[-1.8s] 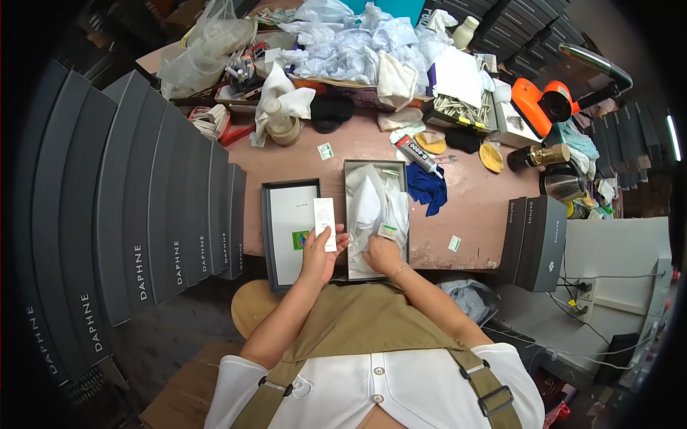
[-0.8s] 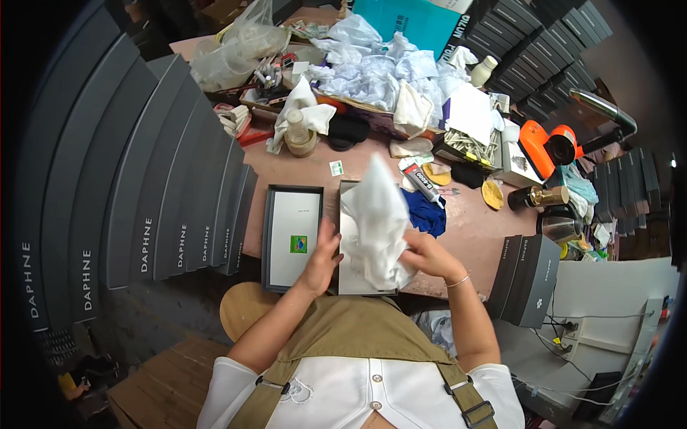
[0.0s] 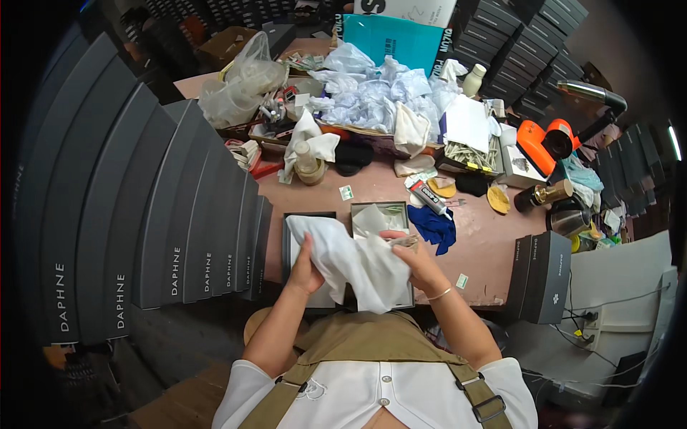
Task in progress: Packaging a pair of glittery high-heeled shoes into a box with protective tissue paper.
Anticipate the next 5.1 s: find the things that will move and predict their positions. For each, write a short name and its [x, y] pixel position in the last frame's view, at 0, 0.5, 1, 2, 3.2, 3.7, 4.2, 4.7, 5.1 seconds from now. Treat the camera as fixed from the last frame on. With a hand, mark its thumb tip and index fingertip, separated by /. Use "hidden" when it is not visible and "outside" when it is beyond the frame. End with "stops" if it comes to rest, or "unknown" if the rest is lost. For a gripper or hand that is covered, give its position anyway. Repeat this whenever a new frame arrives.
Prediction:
glittery gold high-heeled shoe: [395, 243] [413, 255] [345, 279] [362, 287] [475, 334] [480, 325] [379, 312] [309, 233] [309, 233]
white fabric shoe bag: [349, 263] [282, 211] [290, 241] stops
white fabric shoe bag: [374, 221] [374, 221] [374, 221] [374, 221] [374, 221] [374, 221] [374, 221] [374, 221] [378, 246]
thin translucent wrapping sheet: hidden [384, 235] [339, 240] [356, 260] [472, 340] hidden hidden hidden hidden
left hand: [309, 233]/[327, 229] [263, 219]/[249, 211] [322, 251]/[355, 253] [348, 265]/[374, 276] [435, 309]/[450, 332] [435, 297]/[453, 309] [342, 285]/[368, 277] [355, 254]/[352, 240] [385, 285]/[378, 275]
right hand: [389, 253]/[381, 234] [442, 267]/[439, 265] [373, 284]/[363, 279] [369, 266]/[368, 258] [469, 344]/[470, 343] [473, 336]/[469, 324] [350, 273]/[347, 277] [369, 267]/[371, 251] [388, 232]/[382, 214]

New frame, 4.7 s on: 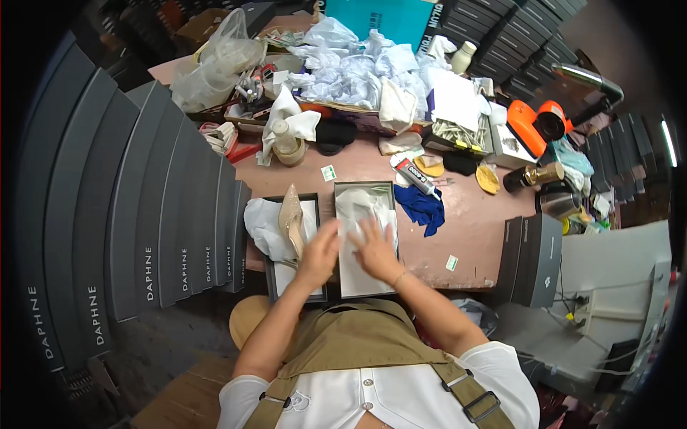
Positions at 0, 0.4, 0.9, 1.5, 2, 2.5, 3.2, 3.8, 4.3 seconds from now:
glittery gold high-heeled shoe: hidden hidden [374, 212] [343, 193] [457, 230] [432, 207] [362, 278] [359, 269] [335, 253]
white fabric shoe bag: [365, 214] [364, 228] [375, 220] [343, 249] [361, 250] [367, 225] [376, 257] stops
thin translucent wrapping sheet: hidden hidden hidden hidden hidden [413, 167] [350, 232] [352, 225] [357, 207]
left hand: [340, 240]/[337, 224] [373, 269]/[365, 259] [368, 245]/[382, 241] [330, 268]/[330, 248] [254, 219]/[261, 215] [370, 289]/[373, 280] [334, 249]/[351, 245] [347, 255]/[376, 263] [305, 251]/[338, 240]
right hand: [356, 252]/[357, 234] [374, 213]/[367, 194] [386, 207]/[391, 187] [407, 241]/[405, 228] [468, 222]/[455, 218] [459, 219]/[454, 216] [375, 262]/[372, 255] [377, 218]/[375, 209] [361, 251]/[348, 237]

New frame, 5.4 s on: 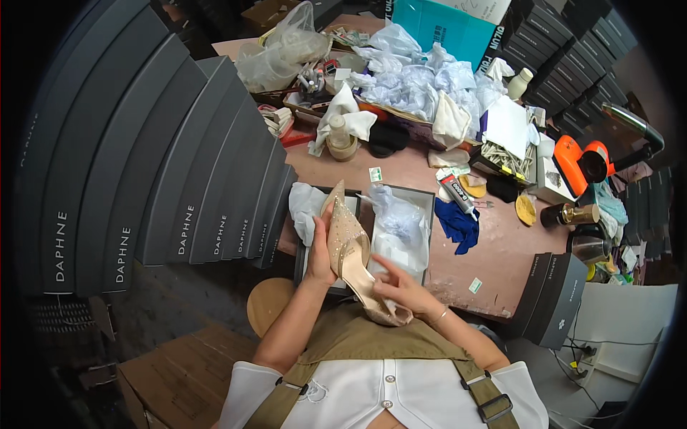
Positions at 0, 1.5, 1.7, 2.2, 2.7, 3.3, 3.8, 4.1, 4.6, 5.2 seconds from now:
glittery gold high-heeled shoe: [334, 196] [373, 268] [373, 279] [363, 282] [354, 281] [353, 244] [361, 249] [358, 265] [339, 239] [349, 219]
glittery gold high-heeled shoe: [356, 263] [436, 276] [432, 284] [433, 288] [433, 287] [456, 262] [458, 256] stops
black oval sponge pad: [502, 188] [502, 188] [502, 188] [502, 188] [502, 188] [502, 188] [502, 188] [502, 188] [500, 186] [393, 242]
left hand: [313, 218]/[339, 205] [373, 269]/[377, 274] [373, 279]/[377, 285] [365, 282]/[368, 289] [357, 281]/[360, 280] [360, 238]/[373, 249] [368, 246]/[392, 249] [342, 248]/[384, 266] [360, 234]/[362, 221] [376, 225]/[378, 214]
right hand: [374, 288]/[369, 262] [434, 270]/[436, 254] [430, 277]/[432, 261] [434, 281]/[439, 262] [437, 281]/[442, 260] [460, 257]/[471, 233] [387, 294]/[385, 281] [397, 286]/[392, 278] [500, 199]/[504, 188] [413, 260]/[395, 242]

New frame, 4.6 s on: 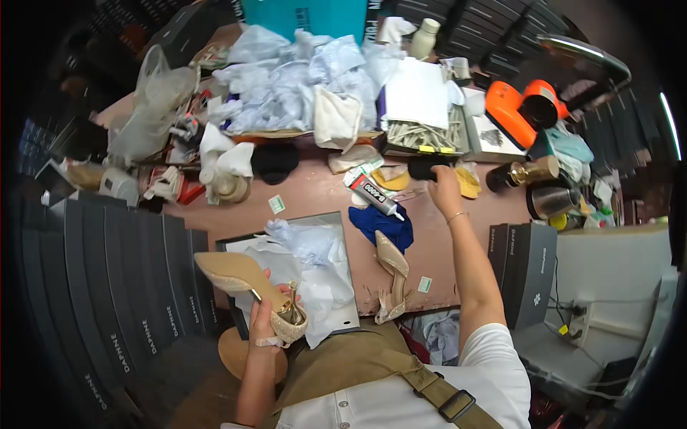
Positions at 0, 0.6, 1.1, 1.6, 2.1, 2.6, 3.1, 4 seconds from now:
glittery gold high-heeled shoe: [255, 292] [256, 270] [253, 291] [228, 267] [241, 278] stops
glittery gold high-heeled shoe: [393, 277] [393, 277] [393, 277] [393, 277] [389, 271] [312, 267] [277, 296] [339, 307]
black oval sponge pad: [427, 168] [295, 298] [305, 308] [440, 226] [432, 274] [401, 293] [351, 298] hidden
left hand: [260, 295]/[266, 272] [271, 284]/[274, 265] [243, 308]/[258, 283] [249, 279]/[244, 270] [403, 283]/[393, 264] [307, 257]/[329, 265] [271, 299]/[302, 296] [360, 330]/[354, 326]
right hand: [432, 182]/[434, 168] [324, 305]/[294, 298] [327, 313]/[299, 305] [436, 228]/[436, 216] [436, 273]/[434, 264] [411, 309]/[401, 294] [360, 315]/[335, 305] [370, 326]/[359, 314]

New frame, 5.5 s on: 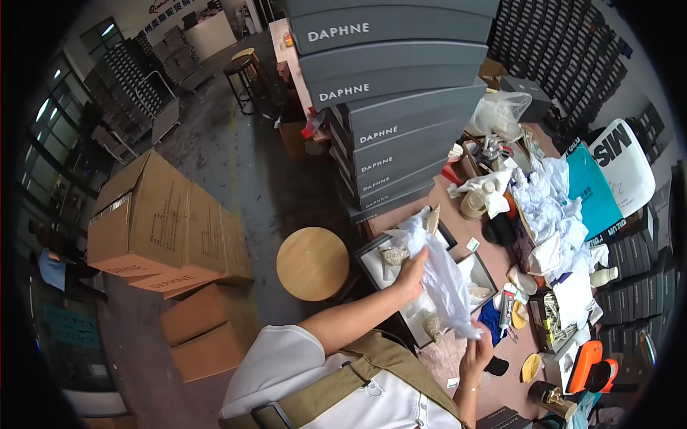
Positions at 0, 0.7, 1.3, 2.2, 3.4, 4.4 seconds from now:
thin translucent wrapping sheet: [442, 277] [417, 296] [416, 307] [409, 299] [367, 273] [423, 302]
thin translucent wrapping sheet: hidden hidden [468, 325] [505, 307] stops
left hand: [426, 248]/[433, 249] [410, 286]/[419, 279] [376, 264]/[384, 263] [393, 250]/[392, 243] [377, 260]/[382, 261] [380, 243]/[386, 241]
right hand: [471, 333]/[472, 327] [424, 307]/[421, 308] [499, 342]/[488, 336] [432, 333]/[440, 327] [351, 332]/[353, 321] [474, 341]/[476, 343]

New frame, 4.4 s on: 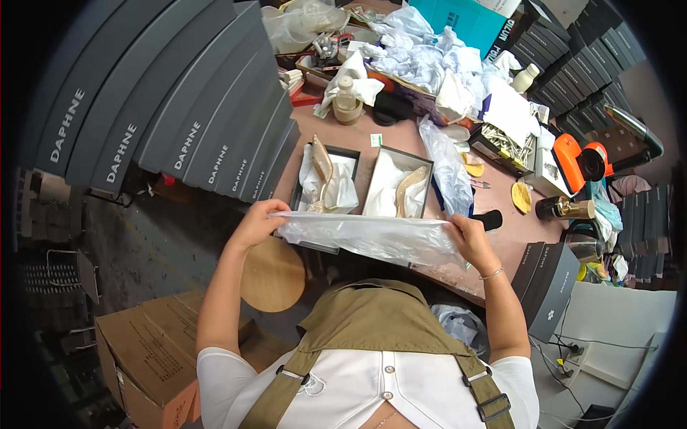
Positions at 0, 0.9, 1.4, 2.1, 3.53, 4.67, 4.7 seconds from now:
glittery gold high-heeled shoe: [321, 174] [321, 174] [321, 174] [321, 195] [390, 293] [345, 263] [338, 265]
thin translucent wrapping sheet: [367, 236] [379, 218] [381, 200] [430, 175] [413, 223] [386, 227] [378, 236]
left hand: [287, 221]/[290, 214] [312, 175]/[313, 169] [300, 185]/[298, 177] [326, 196]/[324, 200] [403, 285]/[412, 271] [384, 234]/[398, 219] [388, 231]/[404, 217]
right hand: [446, 228]/[450, 227] [463, 259]/[465, 255] [413, 208]/[417, 212] [431, 206]/[431, 193] [444, 276]/[442, 265] [427, 250]/[426, 224] [416, 251]/[409, 229]

